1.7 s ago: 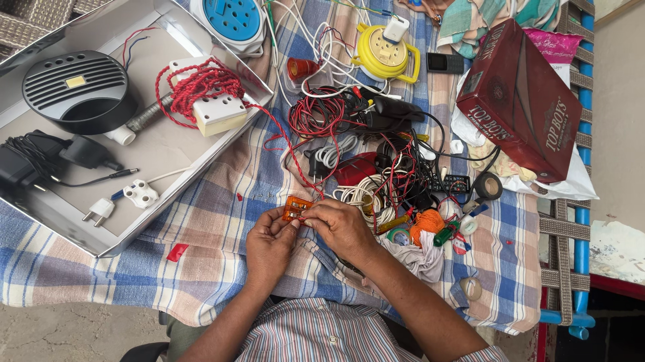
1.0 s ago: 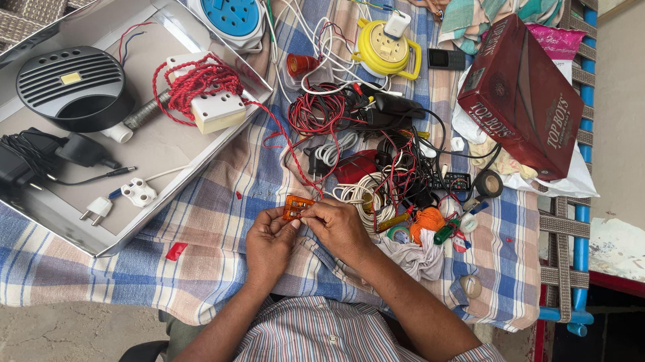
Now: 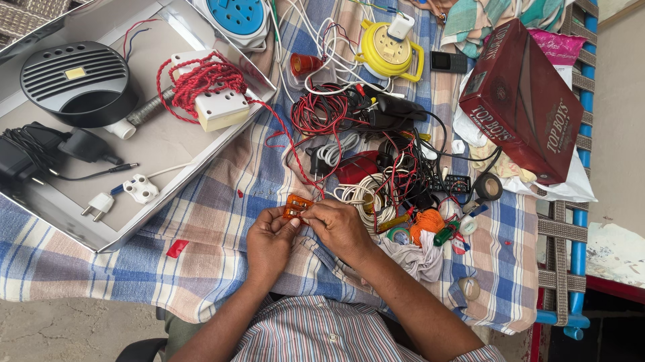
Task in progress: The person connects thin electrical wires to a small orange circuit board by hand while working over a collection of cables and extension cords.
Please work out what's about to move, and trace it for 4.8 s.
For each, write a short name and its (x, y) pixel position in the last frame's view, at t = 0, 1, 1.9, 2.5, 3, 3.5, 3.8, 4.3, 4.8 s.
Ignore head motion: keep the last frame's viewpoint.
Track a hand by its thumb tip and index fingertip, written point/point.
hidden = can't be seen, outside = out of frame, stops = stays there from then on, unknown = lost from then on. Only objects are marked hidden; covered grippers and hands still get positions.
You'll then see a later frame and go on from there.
small orange circuit board with thin wires: (297, 207) (327, 208) (328, 213) (311, 206) (304, 201) (302, 203) (303, 203) (302, 206) (299, 209)
left hand: (295, 220)/(291, 211) (335, 232)/(325, 204) (333, 235)/(331, 210) (312, 224)/(309, 203) (304, 221)/(302, 204) (302, 221)/(300, 204) (301, 221)/(303, 203) (303, 224)/(304, 207) (293, 216)/(296, 209)
right hand: (305, 220)/(304, 215) (342, 215)/(342, 212) (343, 219)/(342, 215) (324, 225)/(321, 213) (311, 223)/(317, 204) (313, 216)/(312, 205) (315, 216)/(310, 208) (311, 218)/(310, 205) (338, 219)/(339, 214)

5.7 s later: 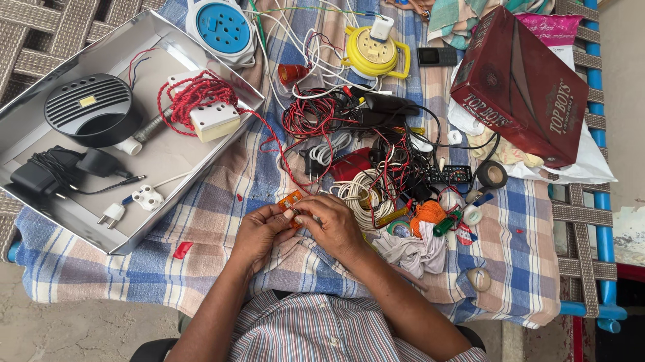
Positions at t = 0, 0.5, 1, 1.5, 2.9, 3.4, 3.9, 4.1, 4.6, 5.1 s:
left hand: (288, 213)/(291, 213) (285, 211)/(293, 212) (284, 209)/(291, 212) (285, 209)/(290, 212) (287, 212)/(284, 194) (292, 215)/(283, 193) (288, 212)/(289, 203) stops

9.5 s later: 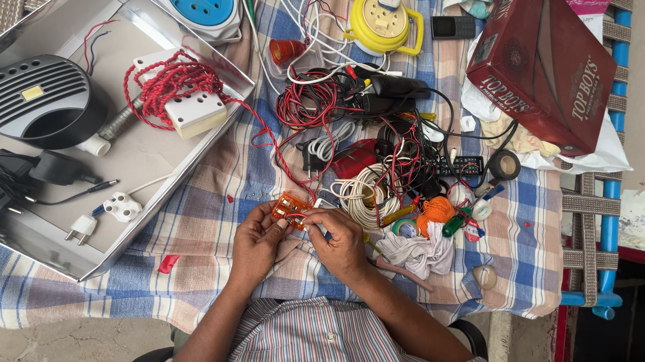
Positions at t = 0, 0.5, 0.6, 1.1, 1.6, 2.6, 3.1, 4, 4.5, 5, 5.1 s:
left hand: (283, 220)/(283, 203) (287, 221)/(284, 204) (287, 221)/(284, 204) (285, 215)/(285, 197) (286, 212)/(287, 199) (287, 210)/(291, 205) (290, 217)/(287, 193) (294, 219)/(297, 211) (291, 217)/(289, 201) (291, 218)/(286, 195) (291, 218)/(284, 195)
right hand: (307, 225)/(308, 219) (298, 226)/(302, 213) (297, 226)/(301, 212) (297, 226)/(302, 215) (305, 221)/(304, 212) (300, 224)/(297, 214) (306, 221)/(303, 212) (302, 219)/(300, 205) (302, 216)/(301, 208) stops

